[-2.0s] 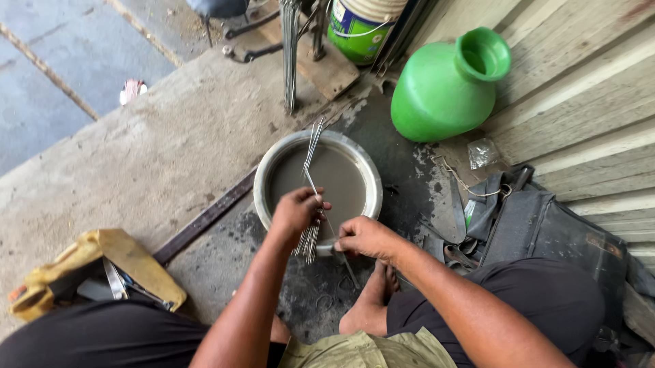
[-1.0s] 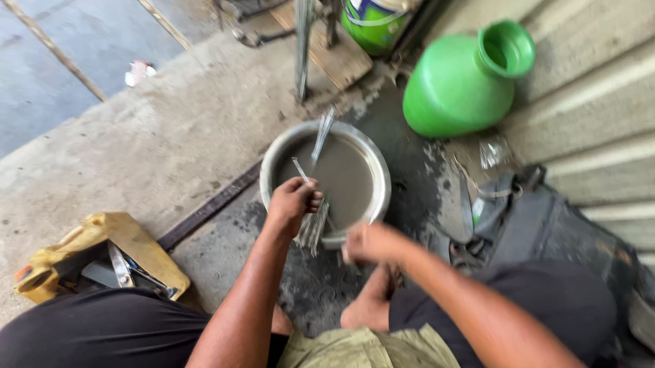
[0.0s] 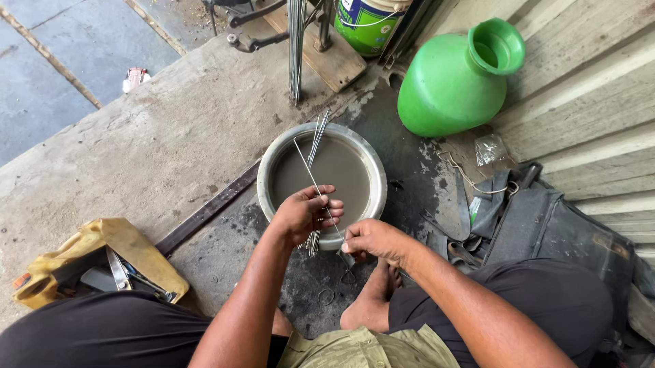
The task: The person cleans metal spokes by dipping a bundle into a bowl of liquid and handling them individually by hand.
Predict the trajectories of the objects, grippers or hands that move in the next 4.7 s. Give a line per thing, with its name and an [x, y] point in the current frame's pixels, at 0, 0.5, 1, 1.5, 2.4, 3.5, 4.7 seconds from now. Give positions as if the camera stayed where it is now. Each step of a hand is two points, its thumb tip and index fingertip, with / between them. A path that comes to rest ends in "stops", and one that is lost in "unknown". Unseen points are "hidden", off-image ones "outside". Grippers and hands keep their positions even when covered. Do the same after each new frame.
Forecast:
thin metal spoke: [321, 195] [314, 193] [304, 193] hidden hidden hidden [337, 147]
small yellow-brown scouring piece: [347, 257] [348, 254] [344, 249] [352, 190] [336, 171] [353, 179] hidden
left hand: [323, 195]/[331, 192] [321, 192]/[317, 199] [304, 178]/[298, 186] [333, 179]/[332, 177] [332, 189]/[335, 187] [285, 178]/[286, 183] [320, 199]/[319, 197]
right hand: [343, 247]/[349, 250] [346, 245]/[352, 247] [344, 244]/[350, 242] [359, 189]/[357, 186] [342, 169]/[333, 175] [358, 180]/[358, 173] [348, 193]/[352, 201]

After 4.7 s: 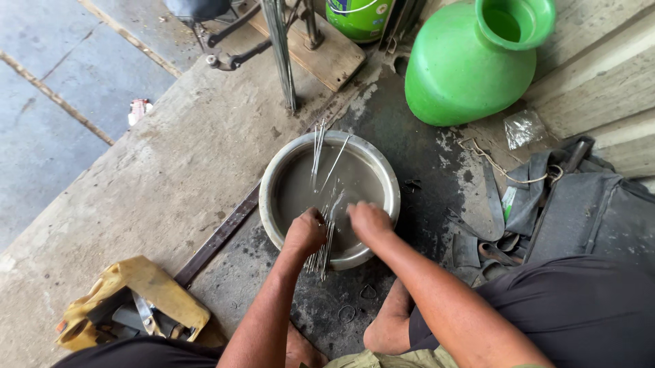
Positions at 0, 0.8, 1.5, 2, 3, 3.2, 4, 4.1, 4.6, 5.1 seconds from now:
thin metal spoke: hidden [348, 186] [360, 219] [361, 216] [367, 213] [370, 208] [368, 204] [368, 211] [366, 196] [344, 223]
small yellow-brown scouring piece: hidden [341, 209] [372, 180] [373, 171] [365, 209] [371, 205] [369, 198] [387, 171] [351, 221] [350, 248]
left hand: [320, 222]/[320, 219] [345, 233]/[346, 231] [346, 264]/[341, 264] [348, 262]/[345, 258] [341, 261]/[341, 258] [346, 259]/[343, 257] [348, 250]/[348, 253] [352, 254]/[351, 256] [343, 250]/[337, 249] [334, 237]/[333, 243]
right hand: [353, 208]/[359, 215] [348, 207]/[346, 202] [371, 176]/[375, 185] [382, 163]/[382, 169] [372, 195]/[374, 201] [374, 201]/[373, 210] [378, 186]/[380, 193] [386, 176]/[388, 185] [363, 207]/[363, 212] [349, 237]/[351, 243]

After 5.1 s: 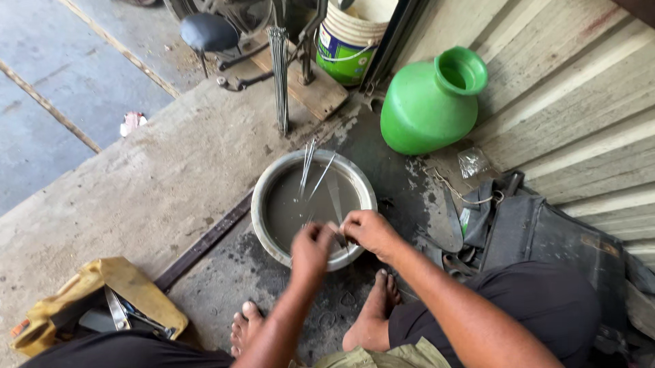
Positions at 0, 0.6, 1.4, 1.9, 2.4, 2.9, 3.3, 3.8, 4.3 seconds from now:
thin metal spoke: [339, 217] [341, 262] [335, 255] [323, 253] [322, 247] [318, 233] [319, 239] [338, 247] [342, 252]
small yellow-brown scouring piece: [343, 238] [335, 251] [323, 242] [340, 275] [362, 293] [350, 267] [348, 275] [332, 243] [334, 242]
left hand: [330, 227]/[328, 234] [318, 216]/[314, 223] [307, 208]/[300, 214] [282, 193]/[289, 193] [290, 198]/[286, 208] [298, 201]/[304, 202] [291, 200]/[300, 200] [314, 207]/[314, 212] [312, 207]/[314, 214]
right hand: [342, 229]/[343, 234] [330, 244]/[335, 248] [320, 234]/[326, 238] [331, 263]/[337, 267] [352, 276]/[359, 278] [341, 251]/[344, 260] [339, 263]/[343, 268] [332, 233]/[340, 234] [326, 231]/[332, 238]

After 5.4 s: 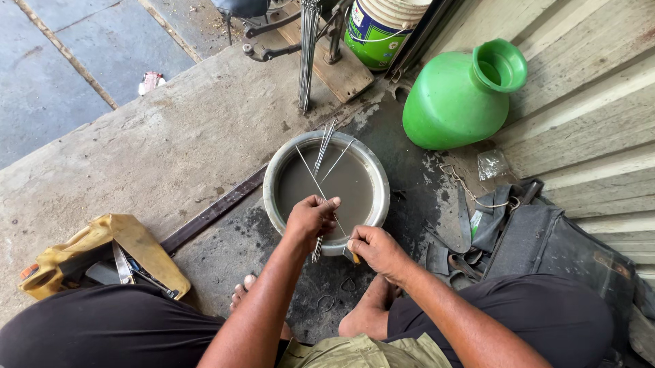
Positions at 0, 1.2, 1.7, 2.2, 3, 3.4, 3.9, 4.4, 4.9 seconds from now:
thin metal spoke: [322, 194] [313, 220] [348, 243] [342, 233] [312, 207] [308, 204] [350, 203] hidden hidden
small yellow-brown scouring piece: [354, 254] [342, 259] [341, 234] [338, 231] [341, 258] [335, 254] [345, 220] [353, 198] [348, 175]
left hand: [336, 200]/[329, 206] [293, 182]/[287, 193] [311, 183]/[312, 190] [315, 184]/[316, 193] [303, 178]/[298, 186] [298, 175]/[293, 183] [320, 181]/[320, 180] [346, 194]/[345, 193] [343, 198]/[346, 196]
right hand: [349, 243]/[353, 251] [337, 242]/[341, 251] [333, 226]/[336, 233] [332, 224]/[336, 232] [334, 244]/[339, 253] [329, 242]/[335, 248] [372, 219]/[375, 223] [354, 197]/[353, 198] [351, 173]/[349, 181]

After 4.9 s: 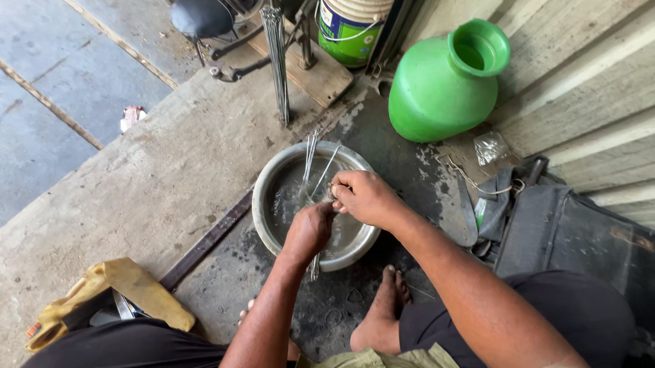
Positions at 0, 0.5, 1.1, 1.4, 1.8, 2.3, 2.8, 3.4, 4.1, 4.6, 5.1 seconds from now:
thin metal spoke: [326, 169] [326, 169] [326, 169] [326, 169] [311, 164] hidden hidden hidden hidden hidden hidden
thin metal spoke: hidden hidden hidden hidden hidden hidden hidden hidden [333, 230] [345, 209] [357, 207]
small yellow-brown scouring piece: [332, 190] [344, 178] [355, 118] [344, 176] hidden hidden hidden hidden hidden hidden hidden
left hand: [332, 213]/[336, 210] [336, 216]/[337, 213] [306, 201]/[309, 194] [289, 206]/[292, 207] [294, 199]/[294, 196] [309, 219]/[302, 219] [304, 222]/[302, 225] [317, 232]/[317, 238] [306, 238]/[303, 237] [306, 320]/[287, 320] [328, 345]/[320, 340]
right hand: [334, 188]/[334, 196] [347, 173]/[345, 184] [364, 115]/[357, 122] [345, 173]/[345, 176] [311, 170]/[313, 172] [346, 191]/[346, 186] [353, 214]/[350, 211] [344, 217]/[338, 214] [333, 226]/[333, 230] [343, 209]/[343, 215] [355, 207]/[356, 209]

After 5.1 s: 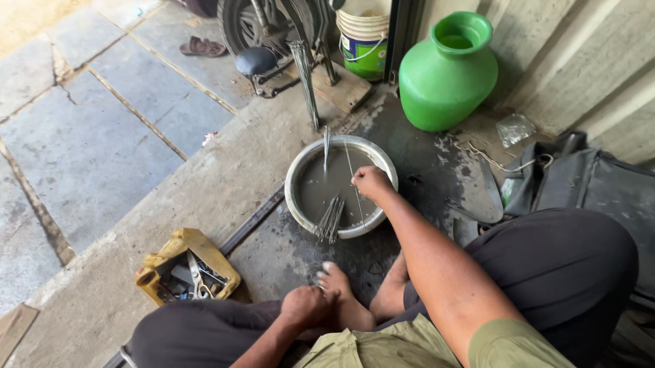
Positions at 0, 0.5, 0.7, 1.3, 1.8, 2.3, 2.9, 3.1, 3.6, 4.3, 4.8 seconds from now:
thin metal spoke: [354, 182] [342, 193] [320, 187] [310, 184] [330, 178] [348, 185] [348, 184] [347, 180] [351, 178] [350, 177] [342, 177]
small yellow-brown scouring piece: hidden hidden hidden hidden [332, 190] [353, 181] [354, 172] [352, 172] [358, 163] [359, 157] [344, 185]
left hand: [326, 298]/[321, 297] [334, 238]/[324, 232] [335, 224]/[334, 225] [318, 217]/[323, 222] [329, 209]/[334, 215] [334, 211]/[336, 212] [330, 212]/[335, 212] [332, 213]/[338, 219] [332, 211]/[337, 214] [334, 209]/[338, 216] [332, 203]/[335, 210]
right hand: [352, 182]/[354, 184] [341, 195]/[343, 198] [323, 199]/[324, 202] [346, 208]/[349, 208] [339, 189]/[336, 190] [357, 177]/[359, 177] [354, 175]/[355, 176] [354, 171]/[355, 169] [359, 163]/[362, 165] [362, 153]/[362, 156] [347, 186]/[346, 186]

